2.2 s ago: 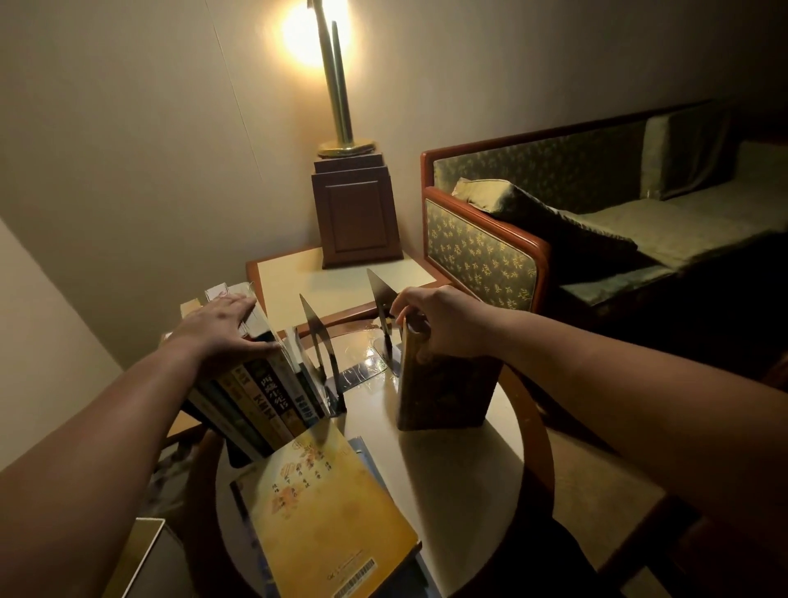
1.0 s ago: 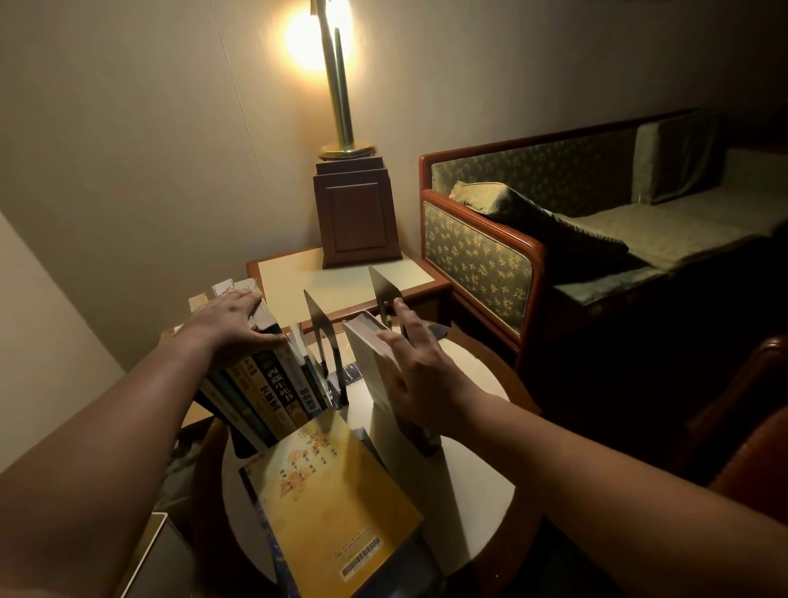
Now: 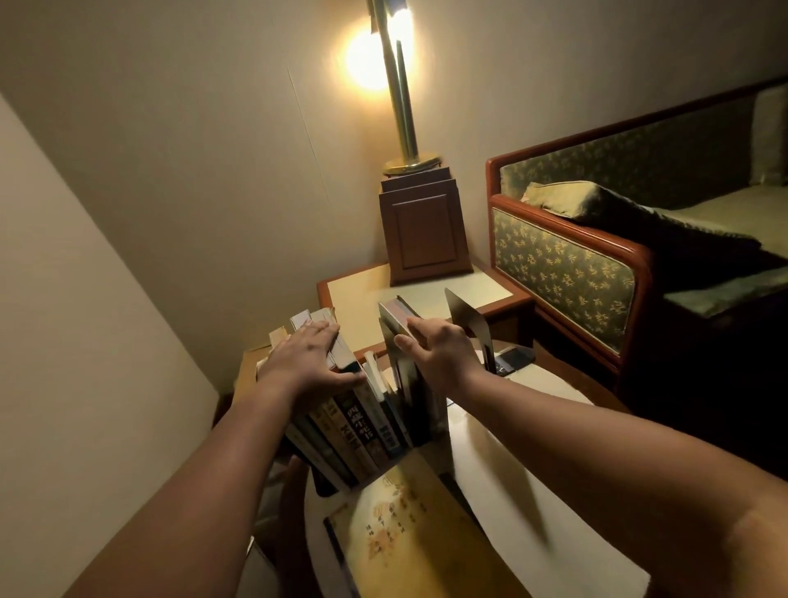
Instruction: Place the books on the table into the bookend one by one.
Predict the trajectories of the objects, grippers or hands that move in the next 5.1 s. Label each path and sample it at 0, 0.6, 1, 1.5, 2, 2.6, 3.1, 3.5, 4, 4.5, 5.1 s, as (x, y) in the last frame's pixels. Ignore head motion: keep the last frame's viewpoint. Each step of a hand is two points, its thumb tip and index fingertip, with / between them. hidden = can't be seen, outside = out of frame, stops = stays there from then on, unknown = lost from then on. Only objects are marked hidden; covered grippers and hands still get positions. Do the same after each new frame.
thick brown book: (412, 367) (420, 370) (428, 370) (424, 370) (429, 382) stops
yellow book: (416, 536) (416, 536) (416, 536) (416, 536) (429, 569) (588, 498) (595, 504) (593, 522) (578, 511) (509, 413) (466, 373)
left hand: (364, 375)/(337, 322) (420, 332)/(397, 297) (418, 344)/(415, 312) stops
right hand: (399, 334)/(405, 325) (427, 334)/(407, 340) (427, 344)/(412, 344) (442, 388)/(427, 372) (423, 507)/(414, 463) (565, 449)/(553, 398) (564, 456)/(556, 408) (515, 511)/(521, 459) (535, 460)/(518, 443) (504, 365)/(500, 329) (474, 358)/(483, 323)

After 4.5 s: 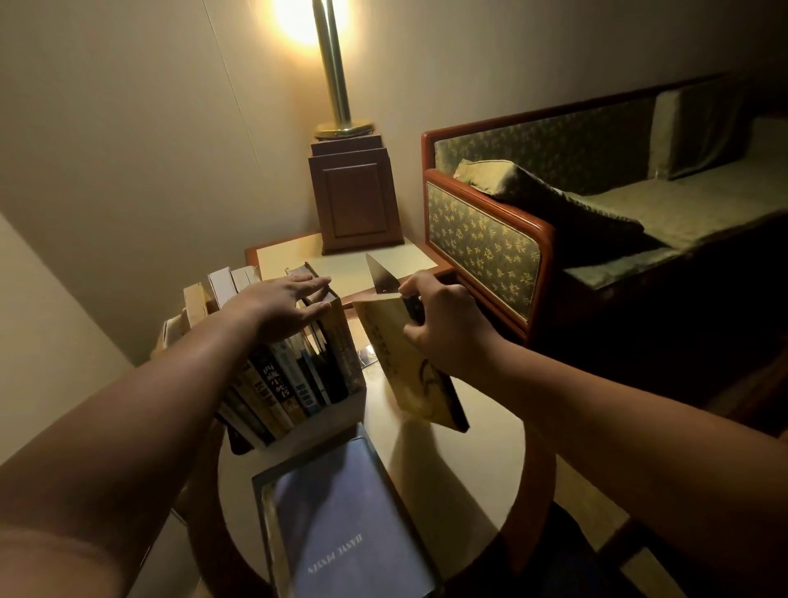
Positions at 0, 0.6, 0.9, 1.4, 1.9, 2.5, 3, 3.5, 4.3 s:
yellow book: (410, 364) (374, 328) (347, 301) (345, 322) (349, 330) (350, 334) (359, 340) stops
worn blue-purple book: (343, 526) (343, 526) (343, 526) (343, 526) (343, 526) (343, 526) (354, 536) (394, 499) (459, 377)
left hand: (327, 302)/(329, 272) (329, 302)/(331, 271) (329, 303)/(324, 263) (329, 305)/(329, 264) (329, 318)/(338, 272) stops
right hand: (404, 319)/(402, 286) (379, 314)/(390, 282) (350, 295)/(360, 274) (347, 312)/(332, 299) (347, 329)/(332, 306) (363, 361)/(353, 330) (355, 478)/(366, 440) (404, 452)/(417, 426) (459, 345)/(471, 311)

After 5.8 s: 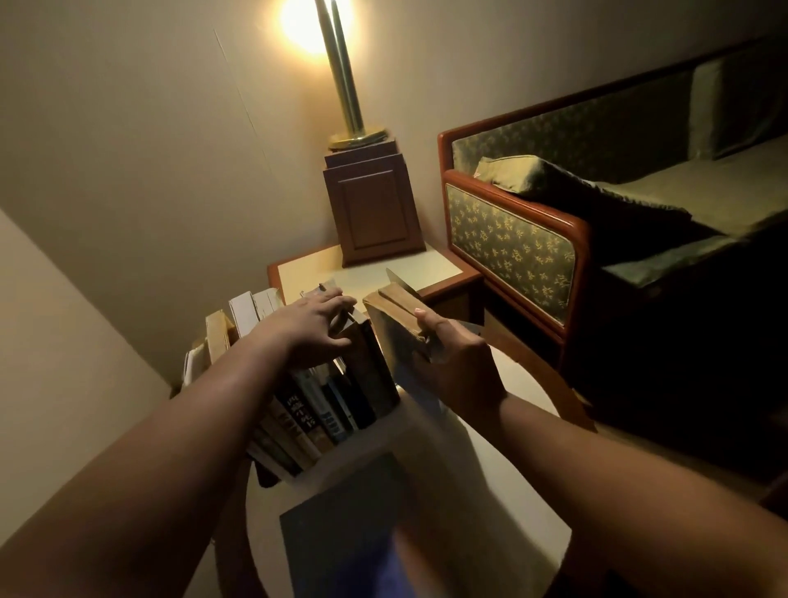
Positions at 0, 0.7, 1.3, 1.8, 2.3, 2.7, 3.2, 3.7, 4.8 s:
large gray book with blue and orange squares: (357, 543) (357, 543) (357, 543) (357, 543) (357, 543) (379, 595) (470, 527) (527, 480) (543, 506)
left hand: (349, 341)/(355, 292) (350, 340)/(354, 292) (379, 332)/(385, 291) (376, 329)/(383, 288) (388, 325)/(390, 297) stops
right hand: (411, 347)/(419, 311) (381, 359)/(389, 319) (384, 357)/(385, 310) (387, 357)/(389, 311) (406, 392)/(401, 351) (361, 570)/(376, 489) (463, 507)/(443, 424) (522, 453)/(513, 374) (580, 451)/(606, 408)

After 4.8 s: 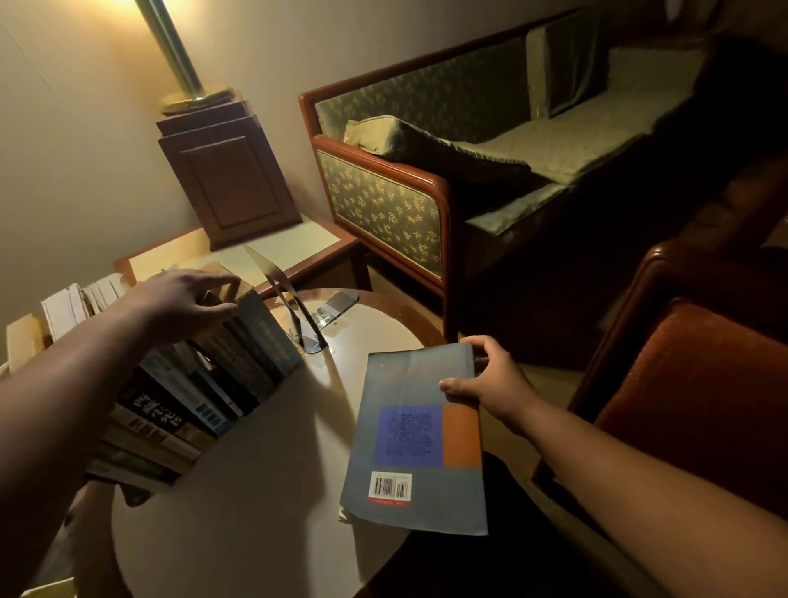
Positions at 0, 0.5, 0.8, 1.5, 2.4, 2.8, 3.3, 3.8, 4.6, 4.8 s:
large gray book with blue and orange squares: (419, 439) (368, 383) (324, 333) (289, 331) (236, 240) (222, 171) (106, 196) (147, 203) (160, 178) (176, 184)
right hand: (441, 384)/(461, 342) (376, 333)/(401, 278) (326, 333)/(351, 292) (299, 353)/(317, 324) (267, 251)/(316, 145) (246, 169)/(279, 68) (157, 245)/(159, 177) (193, 264)/(210, 205) (181, 235)/(194, 160) (194, 231)/(214, 162)

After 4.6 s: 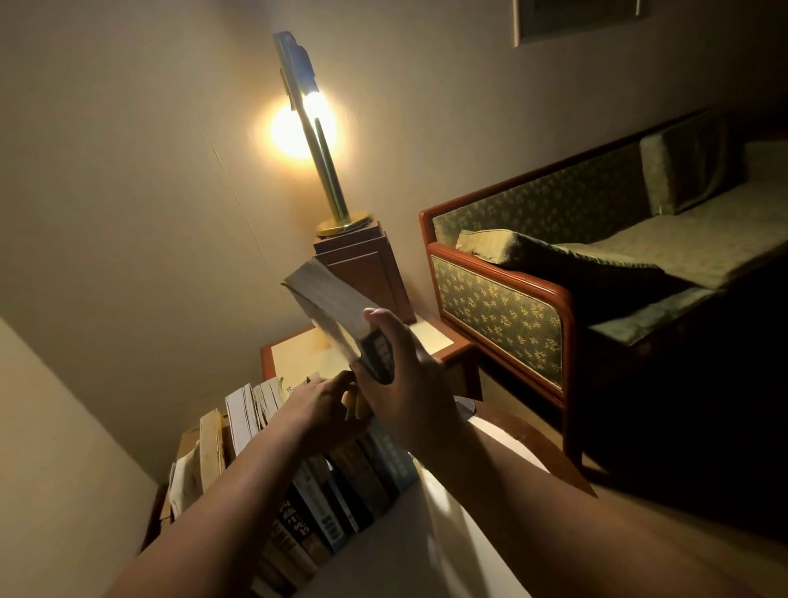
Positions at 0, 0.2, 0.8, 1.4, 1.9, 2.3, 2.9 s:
large gray book with blue and orange squares: (345, 323) (355, 326) (394, 401) (397, 411) (405, 411) (396, 424) (392, 421)
right hand: (349, 365)/(371, 307) (358, 360)/(385, 307) (388, 430)/(414, 383) (409, 476)/(424, 450) (449, 432)/(455, 421) (436, 393)/(408, 419) (413, 390)/(399, 423)

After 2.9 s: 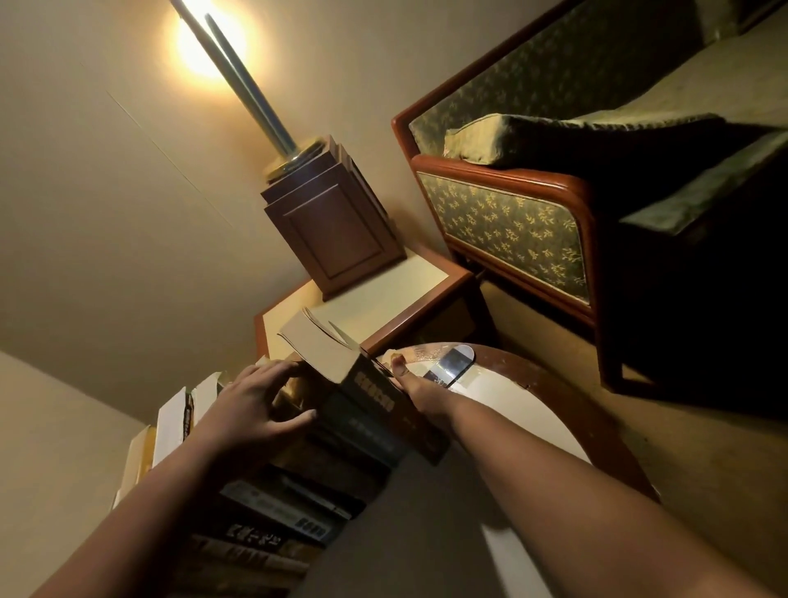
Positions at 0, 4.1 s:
large gray book with blue and orange squares: (373, 391) (347, 384)
left hand: (316, 417)/(304, 358) outside/(261, 536)

